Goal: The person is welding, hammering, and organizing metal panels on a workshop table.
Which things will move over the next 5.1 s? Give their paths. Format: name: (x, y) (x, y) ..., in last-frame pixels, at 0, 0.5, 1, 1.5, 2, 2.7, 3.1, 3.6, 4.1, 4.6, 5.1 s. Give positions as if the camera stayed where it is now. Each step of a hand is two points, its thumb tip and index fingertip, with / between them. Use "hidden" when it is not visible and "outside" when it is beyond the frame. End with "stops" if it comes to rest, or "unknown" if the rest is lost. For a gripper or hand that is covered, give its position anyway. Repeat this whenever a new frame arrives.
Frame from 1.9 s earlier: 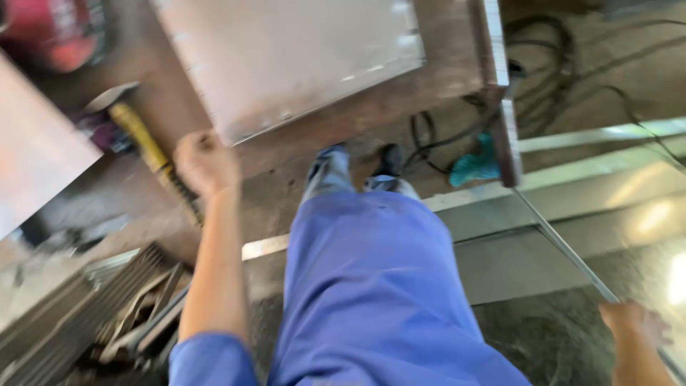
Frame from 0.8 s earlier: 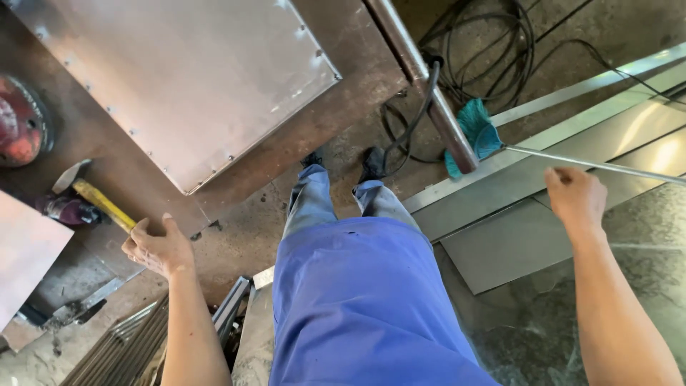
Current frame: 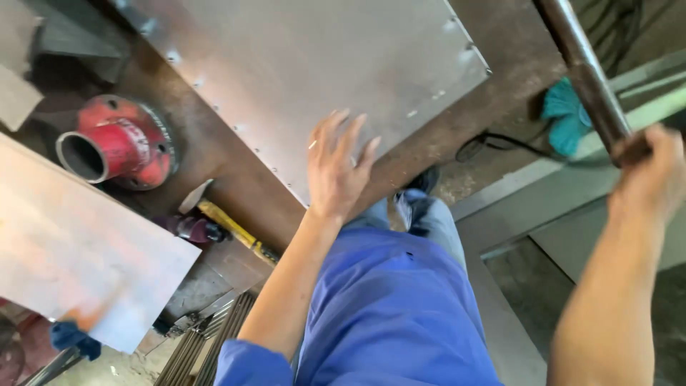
small yellow-handled metal hammer: (234, 228) (234, 228) (233, 206) (335, 110) (396, 9) (417, 22) (418, 26) (422, 23) (412, 37) (409, 34) (420, 15)
black welding electrode holder: hidden (546, 155) (491, 138) (489, 134) (492, 136) (479, 97) (468, 85) (467, 80) (455, 85) (471, 95) (496, 66)
left hand: (363, 145)/(348, 122) (222, 174)/(188, 172) (204, 172)/(169, 163) (345, 44)/(335, 6) (408, 9)/outside (425, 27)/(407, 7) (435, 33)/(410, 20) (440, 31)/(415, 21) (429, 34)/(405, 29) (424, 35)/(398, 31) (431, 26)/(409, 11)
right hand: (648, 134)/(648, 136) (543, 174)/(517, 167) (493, 155)/(475, 157) (487, 151)/(474, 157) (489, 152)/(473, 153) (468, 117)/(463, 125) (450, 102)/(453, 116) (448, 99)/(451, 111) (443, 106)/(456, 113) (457, 117)/(465, 120) (500, 86)/(524, 42)

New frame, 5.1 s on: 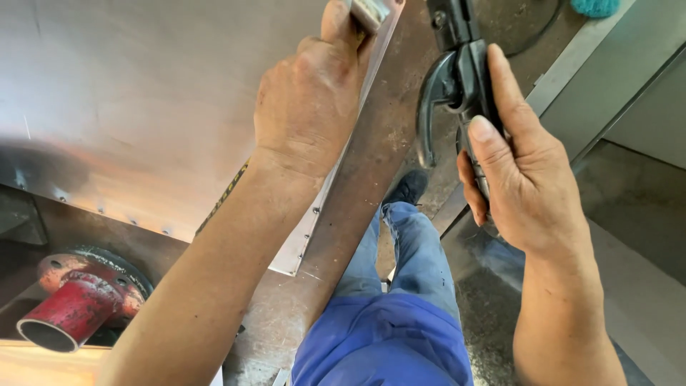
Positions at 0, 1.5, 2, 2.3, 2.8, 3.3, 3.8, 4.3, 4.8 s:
small yellow-handled metal hammer: (354, 32) (359, 11) (363, 47) (368, 61) (376, 57) (373, 56) (358, 62) outside outside
black welding electrode holder: (469, 91) (460, 128) (474, 125) (468, 123) (453, 124) (448, 120) (447, 124) (441, 60) (413, 54)
left hand: (372, 45)/(337, 31) (376, 27)/(344, 21) (378, 50)/(357, 36) (384, 66)/(358, 44) (386, 65)/(362, 45) (378, 67)/(356, 39) (377, 75)/(364, 58) (342, 14)/(312, 3) outside
right hand: (480, 123)/(502, 49) (470, 156)/(479, 98) (484, 147)/(496, 90) (478, 145)/(488, 87) (462, 147)/(472, 93) (457, 143)/(465, 92) (459, 145)/(464, 90) (444, 89)/(459, 29) (419, 72)/(431, 20)

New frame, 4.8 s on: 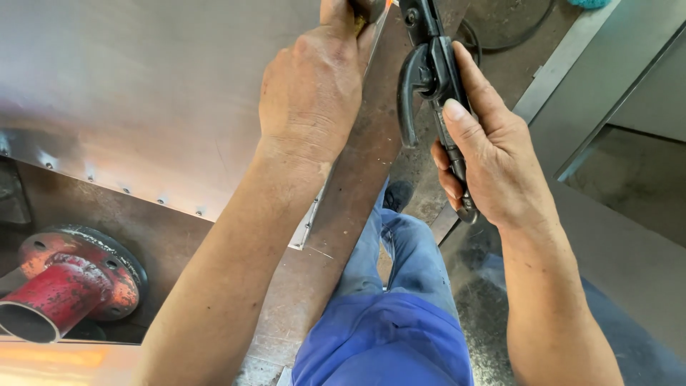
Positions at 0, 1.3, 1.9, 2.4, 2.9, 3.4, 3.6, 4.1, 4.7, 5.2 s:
small yellow-handled metal hammer: (358, 21) outside outside hidden hidden hidden outside outside (326, 73) (369, 20)
black welding electrode holder: (442, 84) (443, 96) (432, 104) (427, 119) (447, 100) outside outside hidden hidden hidden
left hand: (375, 29)/(347, 12) (354, 43)/(328, 28) (362, 64)/(332, 57) (362, 89)/(340, 79) (355, 62)/(336, 72) (355, 57)/(331, 73) (350, 48)/(325, 64) (362, 28)/(343, 33) (295, 82)/(276, 62) (294, 88)/(284, 82)
right hand: (451, 103)/(457, 47) (455, 115)/(461, 64) (440, 118)/(441, 74) (435, 121)/(435, 73) (458, 116)/(460, 68) outside outside (407, 104)/(405, 56) (388, 61)/(414, 66) (416, 30)/(439, 48)

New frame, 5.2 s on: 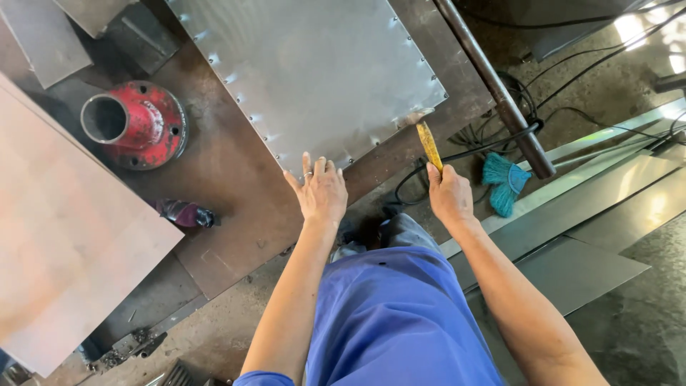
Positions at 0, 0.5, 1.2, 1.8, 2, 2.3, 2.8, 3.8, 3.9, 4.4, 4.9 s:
small yellow-handled metal hammer: (434, 159) (439, 179) (244, 230) (230, 244) stops
tack-welded rectangular steel panel: (311, 59) (311, 59) (311, 59) (311, 59) (314, 118) (303, 121) (412, 65) (307, 76) (305, 79) (320, 71) (296, 76)
left hand: (339, 172)/(330, 166) (353, 206)/(341, 201) (255, 234)/(235, 229) (273, 203)/(294, 213) (279, 200)/(292, 215) (281, 204)/(290, 221) (337, 156)/(352, 182) (295, 149)/(298, 146) (299, 152)/(302, 147) (294, 168)/(278, 156) (313, 140)/(270, 130)
right hand: (430, 165)/(441, 180) (433, 186)/(443, 192) (455, 73)/(458, 91) (418, 83)/(424, 110) (411, 83)/(417, 115) (394, 92)/(417, 121) (519, 29)/(521, 60) (399, 72)/(419, 79) (404, 68)/(424, 70) (432, 103)/(454, 96) (380, 101)/(396, 56)

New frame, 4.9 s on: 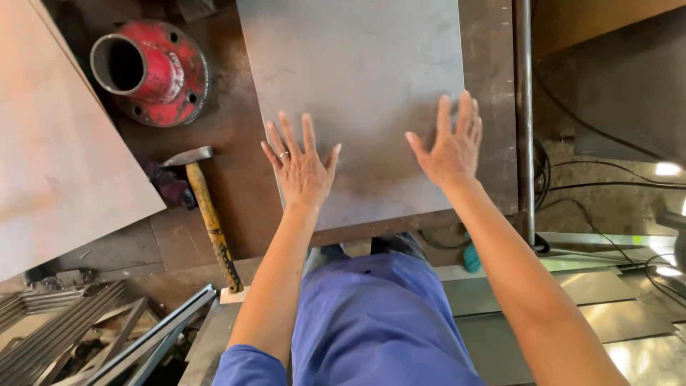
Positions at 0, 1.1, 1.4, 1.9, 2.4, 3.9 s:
large shiny thin metal sheet: (59, 161) (59, 161) (59, 161) (59, 161) (59, 161) outside
left hand: (333, 154)/(295, 125) (345, 94)/(313, 54) (342, 103)/(308, 67) (323, 84)/(292, 58) (134, 236)/(147, 238) outside
right hand: (413, 144)/(448, 111) (370, 87)/(399, 40) (361, 86)/(392, 33) (346, 127)/(365, 83) (346, 155)/(370, 116) (52, 259)/(77, 244)

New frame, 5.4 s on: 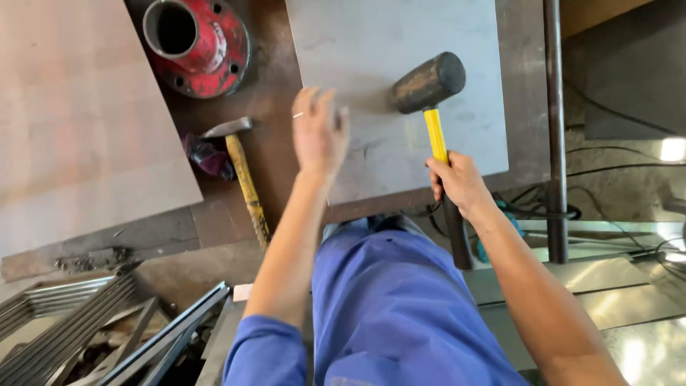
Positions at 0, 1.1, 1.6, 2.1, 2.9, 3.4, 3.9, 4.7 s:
black rubber mallet with yellow handle: (436, 134) outside (306, 16) (491, 24) (525, 191) (506, 235) (468, 255) (363, 161)
left hand: (339, 118)/(327, 100) (384, 94)/(350, 55) (383, 98)/(350, 62) (393, 85)/(356, 50) (422, 91)/(391, 63) (465, 145)/(445, 104) (428, 150)/(428, 108) (381, 184)/(374, 145)
right hand: (426, 170)/(426, 177) outside (303, 18)/(324, 25) (476, 33)/(493, 53) (515, 208)/(527, 222) (509, 246)/(518, 260) (469, 254)/(484, 264) (376, 175)/(387, 168)

